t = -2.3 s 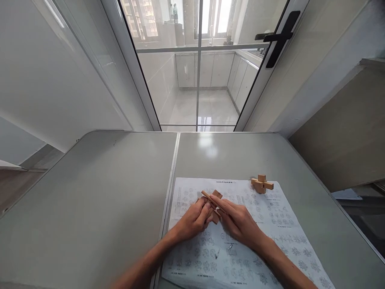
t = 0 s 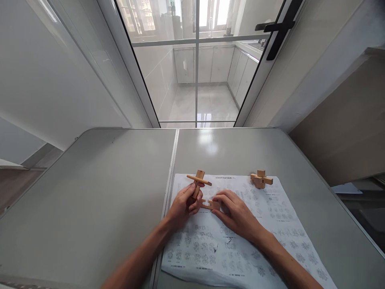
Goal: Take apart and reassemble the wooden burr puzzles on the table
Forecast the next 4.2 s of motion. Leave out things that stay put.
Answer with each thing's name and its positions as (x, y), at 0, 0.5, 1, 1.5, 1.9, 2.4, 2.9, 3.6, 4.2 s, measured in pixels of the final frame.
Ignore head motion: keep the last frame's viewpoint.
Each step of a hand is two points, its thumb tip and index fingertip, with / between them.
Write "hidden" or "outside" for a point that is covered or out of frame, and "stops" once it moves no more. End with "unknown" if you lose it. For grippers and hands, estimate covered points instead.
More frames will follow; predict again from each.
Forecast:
reddish-brown wooden cross puzzle: (199, 180) (196, 180) (208, 189) (209, 190) (211, 193) (212, 192) (213, 193) stops
flat brown notched puzzle piece: (210, 205) (214, 187) (217, 193) (217, 194) (216, 197) hidden hidden hidden hidden
left hand: (197, 185)/(203, 188) (194, 183)/(200, 187) (203, 191)/(204, 201) (204, 192)/(204, 199) (207, 195)/(208, 201) (207, 197)/(208, 205) (209, 198)/(205, 206) (211, 201)/(208, 209) (208, 198)/(207, 196)
right hand: (215, 209)/(213, 204) (226, 193)/(226, 191) (226, 198)/(225, 196) (225, 199)/(223, 198) (223, 200)/(222, 199) (223, 199)/(221, 198) (223, 200)/(223, 200) stops

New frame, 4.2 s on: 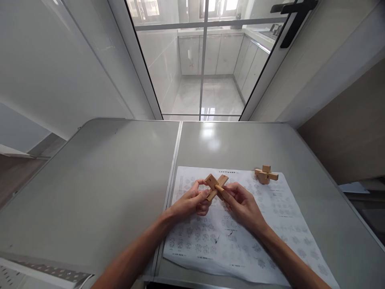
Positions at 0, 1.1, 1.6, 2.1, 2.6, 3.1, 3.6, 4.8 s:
reddish-brown wooden cross puzzle: (217, 187) (246, 167) (252, 168) stops
left hand: (211, 190)/(209, 188) (208, 183)/(207, 186) stops
right hand: (224, 192)/(226, 193) (248, 175)/(249, 173) (246, 177)/(245, 177) (232, 186)/(230, 188) stops

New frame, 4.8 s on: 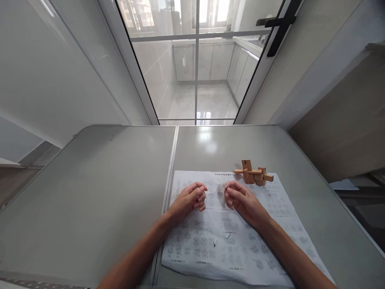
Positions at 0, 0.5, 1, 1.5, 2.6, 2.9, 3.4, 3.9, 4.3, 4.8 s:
pale wooden block burr puzzle: (262, 177) (262, 177) (262, 177) (262, 177) (262, 177) (261, 174) (263, 174) (265, 176) (254, 178) (220, 204)
left hand: (206, 188)/(206, 192) (207, 188)/(206, 192) (208, 190)/(206, 193) (207, 189)/(205, 193) (207, 188)/(205, 193) (206, 187)/(204, 192) (206, 186)/(204, 192) (204, 185)/(203, 191) (205, 187)/(204, 191) (219, 230)/(219, 191)
right hand: (228, 188)/(227, 192) (228, 189)/(226, 191) (228, 189)/(226, 190) (240, 184)/(242, 199) (263, 172)/(261, 185) (262, 172)/(261, 185) (265, 172)/(265, 184) (266, 172)/(266, 182) (244, 182)/(239, 198) (217, 212)/(227, 220)

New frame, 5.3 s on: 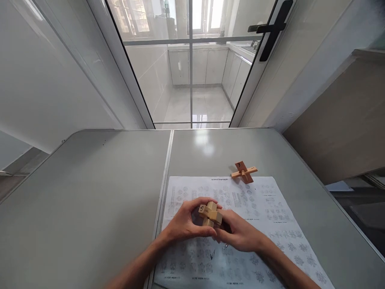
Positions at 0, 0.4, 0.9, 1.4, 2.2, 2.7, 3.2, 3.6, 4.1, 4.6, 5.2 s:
pale wooden block burr puzzle: (211, 214) (212, 218) (208, 213) (208, 212) (207, 210) (206, 209) (206, 208) (209, 215) (209, 217) (210, 215) (217, 209)
left hand: (217, 240)/(218, 207) (214, 253)/(216, 207) (219, 236)/(211, 207) (219, 233)/(209, 204) (219, 229)/(209, 204) (218, 227)/(209, 206) (218, 227)/(209, 211) (219, 237)/(210, 210) (221, 240)/(210, 215) (222, 239)/(209, 214) (223, 238)/(213, 213)
right hand: (212, 229)/(220, 236) (221, 221)/(217, 239) (215, 219)/(219, 230) (216, 215)/(210, 216) (216, 215)/(213, 220) (215, 214)/(221, 222) (215, 220)/(216, 215) (215, 218)/(210, 213) (214, 222)/(210, 216) (215, 219)/(211, 213) (223, 208)/(217, 205)

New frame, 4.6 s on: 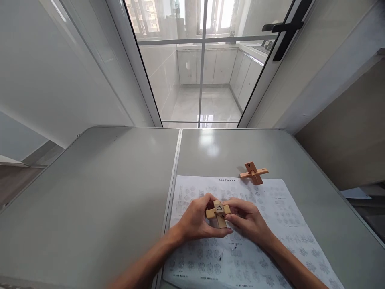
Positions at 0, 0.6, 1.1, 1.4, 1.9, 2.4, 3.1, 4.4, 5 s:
pale wooden block burr puzzle: (219, 212) (225, 206) (231, 195) (231, 194) (229, 194) (219, 192) (196, 181) (189, 183) (189, 184)
pale notched wooden puzzle bar: hidden (221, 219) (194, 188) (191, 184) (190, 184) (190, 184) hidden (184, 189) (183, 188)
left hand: (231, 236)/(218, 211) (232, 235)/(221, 210) (202, 191)/(193, 179) (198, 187)/(189, 178) (213, 201)/(213, 185) (214, 203)/(210, 210) (195, 191)/(190, 198) (184, 199)/(172, 203) (157, 169)/(148, 180)
right hand: (224, 215)/(219, 210) (233, 205)/(226, 203) (239, 196)/(232, 194) (238, 196)/(231, 194) (236, 196)/(229, 194) (218, 207)/(216, 201) (196, 194)/(198, 180) (196, 191)/(196, 188) (241, 165)/(239, 164)

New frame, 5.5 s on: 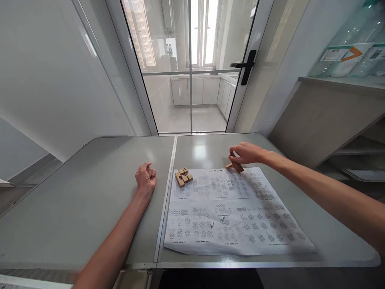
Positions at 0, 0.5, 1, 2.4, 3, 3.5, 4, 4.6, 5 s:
reddish-brown wooden cross puzzle: (236, 164) (234, 164) (209, 165) (202, 173) (209, 183) (210, 187) (212, 191) stops
right hand: (229, 158)/(234, 159) (224, 157)/(234, 160) (211, 157)/(213, 163) (211, 171)/(216, 187) (216, 180)/(229, 183) (213, 180)/(226, 189) (221, 190)/(215, 191) stops

